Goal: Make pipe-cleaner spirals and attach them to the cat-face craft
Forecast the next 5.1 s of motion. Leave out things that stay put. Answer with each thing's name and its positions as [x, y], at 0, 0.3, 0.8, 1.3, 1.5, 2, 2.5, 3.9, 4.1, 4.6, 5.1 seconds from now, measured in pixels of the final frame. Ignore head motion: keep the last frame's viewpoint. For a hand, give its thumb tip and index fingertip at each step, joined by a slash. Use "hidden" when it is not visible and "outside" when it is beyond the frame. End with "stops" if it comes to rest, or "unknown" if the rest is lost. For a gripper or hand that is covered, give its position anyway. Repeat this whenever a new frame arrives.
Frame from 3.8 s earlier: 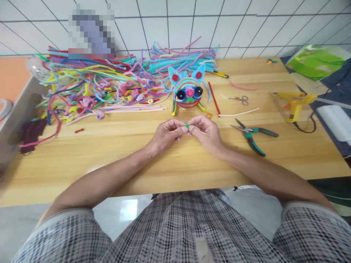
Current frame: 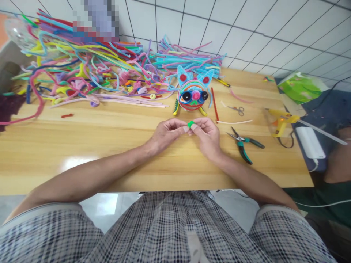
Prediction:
yellow hot glue gun: [284, 119] [284, 119] [284, 119] [284, 119] [284, 119] [284, 119] [284, 119] [284, 119] [284, 119] [281, 117] [281, 105]
right hand: [190, 125]/[193, 123] [187, 127]/[191, 127] [186, 127]/[191, 127] [188, 125]/[193, 124] [188, 126]/[192, 125] [186, 128]/[190, 127] [184, 130]/[186, 123] [192, 124]/[195, 119] [232, 126]/[235, 123] [275, 127]/[284, 124] [270, 108]/[262, 116]

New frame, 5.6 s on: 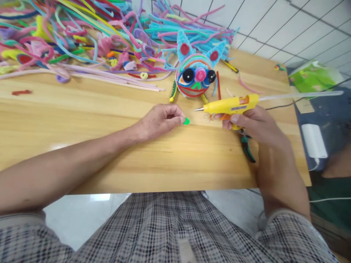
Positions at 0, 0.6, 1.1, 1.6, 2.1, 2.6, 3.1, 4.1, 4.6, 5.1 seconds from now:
yellow hot glue gun: [233, 107] [224, 113] stops
right hand: [228, 117]/[224, 122] [220, 123]/[220, 128] [219, 124]/[218, 129] [219, 122]/[222, 131] [220, 121]/[223, 131] [219, 122]/[223, 131] [219, 123]/[221, 130] [219, 123]/[221, 131] [219, 123]/[220, 130] [221, 122]/[224, 131]

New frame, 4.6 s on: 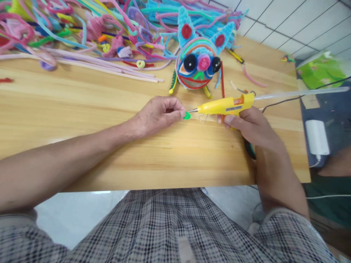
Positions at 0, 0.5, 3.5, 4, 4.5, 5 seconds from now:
yellow hot glue gun: [228, 107] [229, 107] [227, 107] [324, 74] [310, 93] [302, 102]
right hand: [223, 117]/[223, 125] [225, 117]/[227, 126] [223, 119]/[225, 126] [306, 93]/[285, 99] unknown

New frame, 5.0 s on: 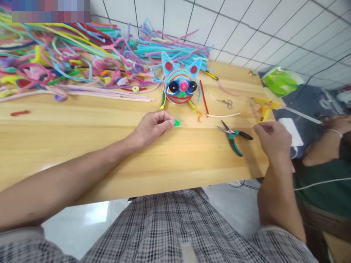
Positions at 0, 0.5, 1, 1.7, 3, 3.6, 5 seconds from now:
cream pipe cleaner: [224, 116] [226, 115] [227, 113] [200, 125] [198, 126] stops
right hand: [252, 125]/[259, 128] [215, 114]/[214, 114] [216, 110]/[216, 112] [186, 121]/[183, 122] [184, 123]/[180, 123] [185, 123]/[181, 124] [188, 125]/[180, 125]

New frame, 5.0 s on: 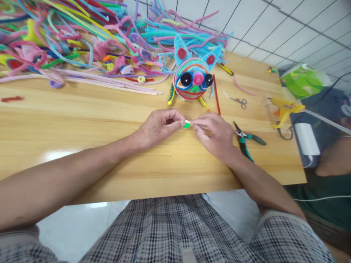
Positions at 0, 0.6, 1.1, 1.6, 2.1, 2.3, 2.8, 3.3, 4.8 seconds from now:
cream pipe cleaner: [207, 129] [211, 129] [212, 128] [226, 119] [227, 127] stops
right hand: [197, 124]/[189, 124] [199, 123]/[190, 123] [198, 122]/[192, 122] [212, 110]/[209, 109] [190, 133]/[184, 119] [190, 133]/[185, 118] [189, 134]/[183, 122] [189, 132]/[183, 122] [192, 129]/[183, 122]

